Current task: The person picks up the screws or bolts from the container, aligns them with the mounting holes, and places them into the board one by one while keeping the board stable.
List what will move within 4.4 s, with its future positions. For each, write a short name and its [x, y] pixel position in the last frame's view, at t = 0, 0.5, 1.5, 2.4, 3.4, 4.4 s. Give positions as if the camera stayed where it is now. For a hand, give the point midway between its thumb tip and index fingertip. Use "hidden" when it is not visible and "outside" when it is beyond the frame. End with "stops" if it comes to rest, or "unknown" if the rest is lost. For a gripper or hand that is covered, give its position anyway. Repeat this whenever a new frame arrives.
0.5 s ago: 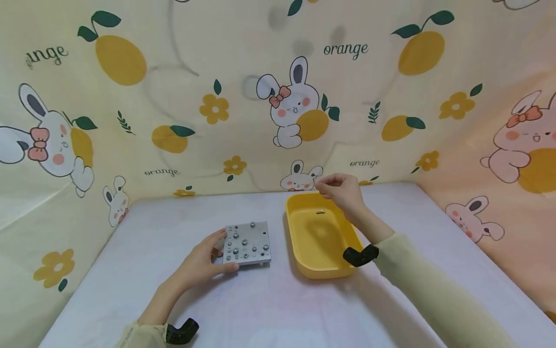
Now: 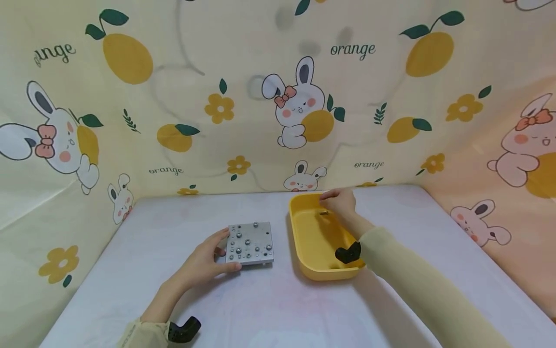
small metal screw: [323, 214] [315, 216] [300, 219] [288, 195] [262, 250] [263, 250]
right hand: [326, 200] [326, 211] [305, 219] [291, 198] [266, 250] [268, 250]

